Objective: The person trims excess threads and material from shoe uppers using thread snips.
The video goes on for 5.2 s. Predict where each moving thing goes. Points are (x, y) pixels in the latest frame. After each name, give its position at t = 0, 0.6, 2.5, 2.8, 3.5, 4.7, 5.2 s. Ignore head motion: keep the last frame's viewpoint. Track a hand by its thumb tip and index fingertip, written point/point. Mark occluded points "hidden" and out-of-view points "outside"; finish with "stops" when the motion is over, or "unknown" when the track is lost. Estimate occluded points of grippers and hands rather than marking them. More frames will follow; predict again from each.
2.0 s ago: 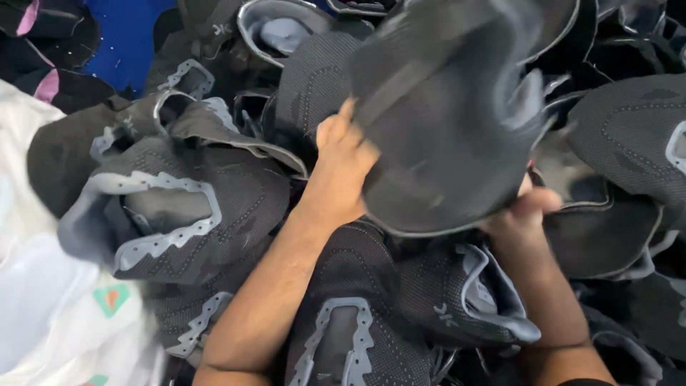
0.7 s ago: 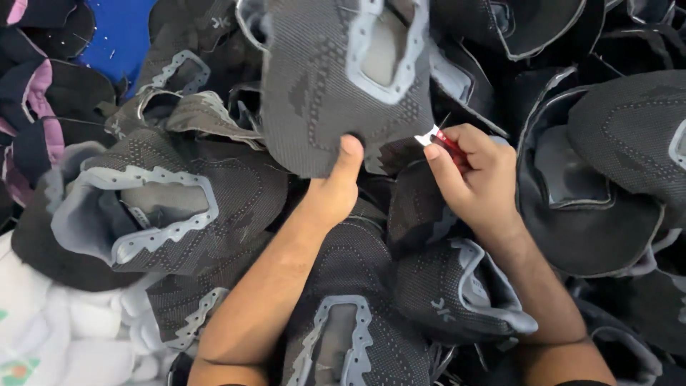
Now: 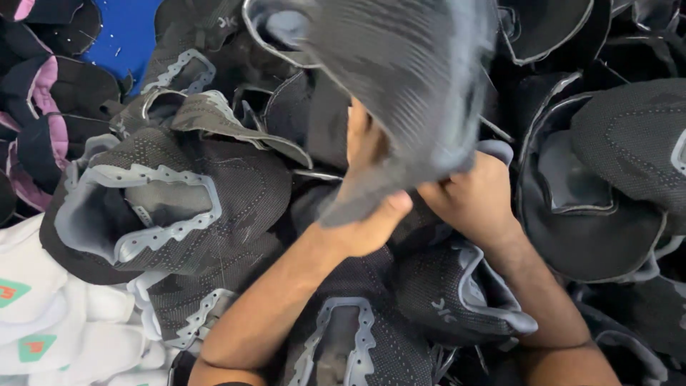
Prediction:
red-handled thread snips: (475, 161) (504, 178) hidden hidden (430, 127) (522, 152) (543, 131)
black knit shoe upper with grey eyelet trim: (402, 91) (456, 101) hidden hidden (399, 66) (439, 87) (447, 97)
left hand: (396, 184)/(372, 105) (424, 190)/(424, 151) (404, 120)/(392, 102) (380, 106)/(383, 98) (379, 107)/(392, 120) (390, 112)/(387, 74) (402, 116)/(391, 117)
right hand: (419, 178)/(431, 165) (571, 165)/(490, 137) unknown

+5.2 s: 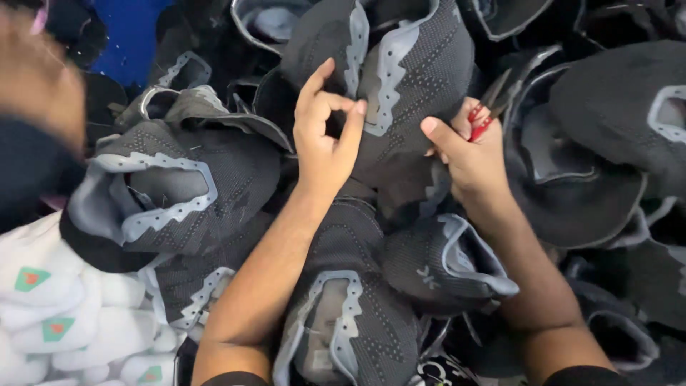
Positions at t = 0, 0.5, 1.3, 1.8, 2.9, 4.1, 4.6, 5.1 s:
red-handled thread snips: (485, 112) (528, 153) (581, 65) outside (438, 55) (404, 88) (481, 46) (453, 67)
black knit shoe upper with grey eyelet trim: (397, 86) (441, 117) (428, 172) (435, 46) (201, 193) stops
black knit shoe upper with grey eyelet trim: (313, 45) (313, 45) (313, 45) (313, 45) (371, 39) (370, 84) (388, 81) (377, 75)
left hand: (359, 105)/(348, 106) (426, 226)/(385, 153) (420, 273)/(397, 183) (399, 95)/(407, 95) (352, 69)/(356, 39) (317, 46)/(332, 35) (317, 37)/(262, 8) (348, 43)/(340, 20)
right hand: (427, 124)/(461, 135) (468, 155)/(472, 127) (478, 8)/(495, 16) outside/(562, 19) (404, 66)/(408, 68) (408, 85)/(397, 68) (445, 39)/(446, 41) (419, 53)/(428, 59)

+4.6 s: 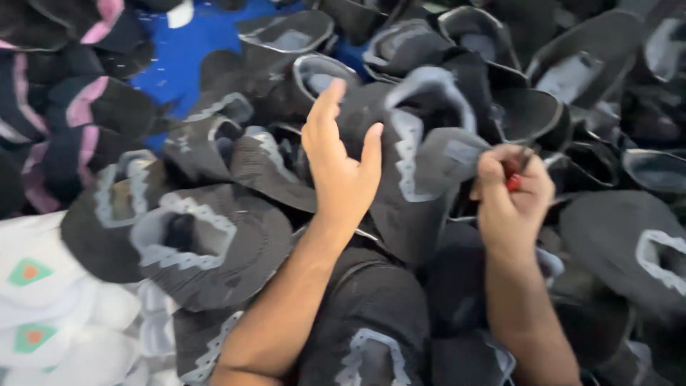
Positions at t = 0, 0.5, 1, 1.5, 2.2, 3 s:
red-handled thread snips: (517, 174) (491, 185) (472, 193) (450, 177) (422, 158) (442, 155)
black knit shoe upper with grey eyelet trim: (413, 166) (407, 160) (410, 128) (396, 134) (397, 139) (396, 143)
left hand: (378, 131)/(335, 94) (406, 143)/(404, 124) (426, 159)/(425, 134) (375, 127)/(380, 133) (383, 133)/(392, 145) (387, 133)/(393, 129)
right hand: (485, 157)/(485, 159) (462, 164)/(468, 170) (445, 175)/(447, 177) (455, 174)/(447, 173) (420, 171)/(432, 167) (433, 166)/(444, 167)

